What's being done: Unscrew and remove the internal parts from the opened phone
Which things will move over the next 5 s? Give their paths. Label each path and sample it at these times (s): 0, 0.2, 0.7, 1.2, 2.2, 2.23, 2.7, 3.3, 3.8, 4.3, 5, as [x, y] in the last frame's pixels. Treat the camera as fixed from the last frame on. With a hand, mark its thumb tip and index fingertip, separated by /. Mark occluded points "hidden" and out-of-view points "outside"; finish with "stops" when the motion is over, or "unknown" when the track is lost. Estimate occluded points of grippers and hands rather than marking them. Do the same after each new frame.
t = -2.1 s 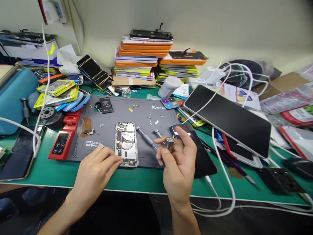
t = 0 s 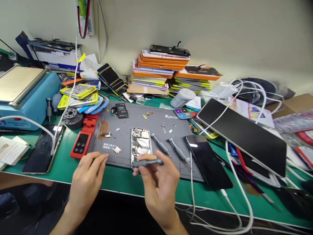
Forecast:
grey precision screwdriver: [146, 163] [133, 160] [157, 163] [156, 164] [156, 163] [156, 163] [154, 163] [183, 144] [170, 151] stops
grey precision screwdriver: [178, 151] [178, 151] [178, 151] [178, 151] [178, 151] [178, 151] [178, 151] [178, 151] [183, 142] [212, 155] [153, 164]
left hand: [104, 160]/[107, 155] [103, 160]/[106, 156] [129, 177]/[132, 167] [127, 175]/[132, 175] [124, 176]/[134, 171] [124, 176]/[135, 171] [124, 179]/[135, 174] [120, 173]/[122, 172] [116, 169]/[116, 185] [127, 176]/[131, 178] [128, 174]/[133, 173]
right hand: [144, 170]/[157, 154] [131, 168]/[136, 152] [154, 167]/[170, 148] [150, 167]/[171, 148] [150, 167]/[169, 148] [150, 167]/[169, 149] [151, 167]/[168, 148] [181, 149]/[187, 133] [180, 143]/[179, 137] [194, 153]/[208, 149] [158, 165]/[164, 157]

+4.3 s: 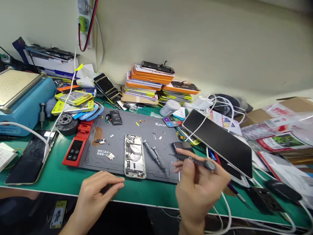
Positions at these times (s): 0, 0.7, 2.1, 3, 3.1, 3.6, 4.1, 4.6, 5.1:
grey precision screwdriver: [195, 161] [147, 169] [163, 170] [143, 163] [145, 162] [149, 166] [150, 162] [169, 166] [161, 165]
left hand: [121, 183]/[125, 185] [122, 181]/[127, 180] [117, 177]/[120, 173] [120, 179]/[124, 179] [121, 179]/[124, 178] [104, 167]/[108, 164] [117, 168]/[121, 167] [127, 171]/[124, 175] [129, 171]/[130, 173]
right hand: [181, 159]/[192, 155] [150, 171]/[155, 163] [162, 175]/[174, 161] [148, 172]/[156, 164] [151, 171]/[158, 163] [149, 171]/[159, 167] [145, 169]/[153, 159] [164, 173]/[184, 152] [155, 172]/[172, 154]

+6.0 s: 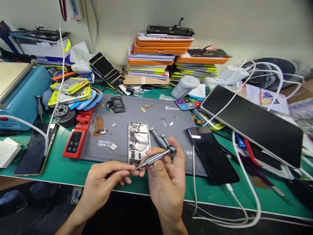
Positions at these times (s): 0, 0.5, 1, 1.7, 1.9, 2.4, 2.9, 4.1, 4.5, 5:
grey precision screwdriver: [166, 141] [166, 141] [166, 141] [166, 141] [166, 141] [166, 141] [166, 141] [170, 141] [170, 151] [156, 161]
grey precision screwdriver: [156, 157] [147, 155] [140, 154] [133, 154] [132, 155] [131, 156] [144, 144] [160, 147] stops
left hand: [127, 169]/[135, 167] [126, 168]/[131, 161] [126, 169]/[131, 161] [126, 170]/[131, 163] [126, 170]/[131, 162] [103, 158]/[107, 154] [112, 155]/[111, 152] [108, 155]/[105, 176] [118, 165]/[113, 173] [121, 167]/[125, 167]
right hand: [159, 159]/[169, 139] [143, 160]/[161, 150] [141, 161]/[150, 148] [135, 161]/[145, 151] [143, 161]/[145, 151] [144, 158]/[143, 150] [142, 153]/[140, 140] [166, 138]/[169, 144] [167, 153]/[167, 147] [167, 162]/[175, 144]

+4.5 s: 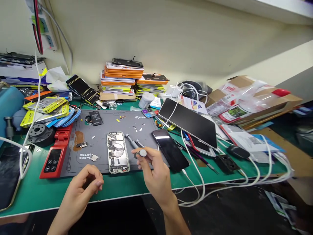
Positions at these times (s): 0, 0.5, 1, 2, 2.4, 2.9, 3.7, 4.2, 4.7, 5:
grey precision screwdriver: [141, 154] [131, 164] [130, 166] [133, 165] [130, 169] [122, 167] [120, 170] [123, 166] stops
small black and silver phone component: [82, 145] [82, 145] [82, 145] [82, 145] [82, 145] [82, 145] [82, 145] [84, 146] [84, 164] [84, 167]
left hand: [101, 176]/[97, 185] [103, 177]/[108, 176] [105, 179]/[109, 176] [113, 184]/[113, 175] [101, 173]/[102, 179] [103, 176]/[104, 182] [99, 172]/[101, 170] [83, 147]/[84, 145] [82, 165]/[86, 165] [80, 163]/[84, 163]
right hand: [139, 156]/[137, 151] [138, 163]/[141, 147] [134, 165]/[137, 150] [140, 164]/[140, 146] [129, 171]/[133, 159] [121, 173]/[123, 160] [128, 170]/[124, 162] [124, 170]/[125, 157] [123, 171]/[127, 159] [123, 172]/[128, 159]

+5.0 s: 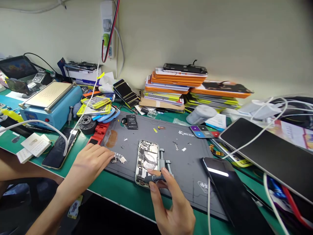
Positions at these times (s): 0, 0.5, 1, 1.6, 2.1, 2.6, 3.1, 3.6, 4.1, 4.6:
grey precision screwdriver: [154, 178] [154, 179] [154, 179] [182, 191] [216, 188] [217, 188] [214, 187] [223, 190] [123, 157] [121, 158]
small black and silver phone component: [113, 159] [113, 158] [113, 159] [123, 175] [156, 179] [155, 179] [154, 179] [144, 178] hidden hidden
left hand: [112, 155]/[114, 156] [100, 153]/[112, 152] [108, 158]/[112, 153] [120, 176]/[123, 172] [155, 180]/[156, 176] [146, 187]/[157, 182] [149, 189]/[157, 185] [144, 187]/[155, 186] [142, 195]/[144, 199] [140, 193]/[143, 197]
right hand: [152, 183]/[165, 172] [153, 183]/[166, 173] [154, 183]/[167, 173] [174, 192]/[207, 188] [217, 193]/[244, 181] [214, 191]/[242, 179] [212, 188]/[237, 177] [206, 187]/[256, 188] [129, 161]/[125, 164] [127, 160]/[122, 163]

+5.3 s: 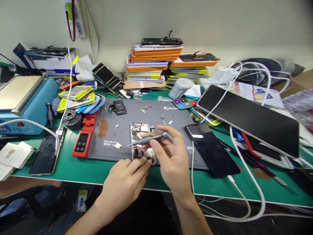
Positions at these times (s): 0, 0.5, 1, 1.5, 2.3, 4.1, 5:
grey precision screwdriver: [149, 138] [182, 158] [172, 149] [174, 150] [175, 152] hidden [183, 158]
small black and silver phone component: [146, 160] [150, 156] stops
left hand: [145, 171]/[150, 163] [150, 168]/[153, 160] [150, 167]/[153, 161] [151, 169]/[154, 160] [149, 168]/[154, 160] [149, 167]/[154, 158] [152, 167]/[153, 160]
right hand: [153, 141]/[157, 130] [186, 159]/[197, 141] [174, 154]/[183, 135] [177, 155]/[187, 136] [179, 155]/[188, 136] unknown

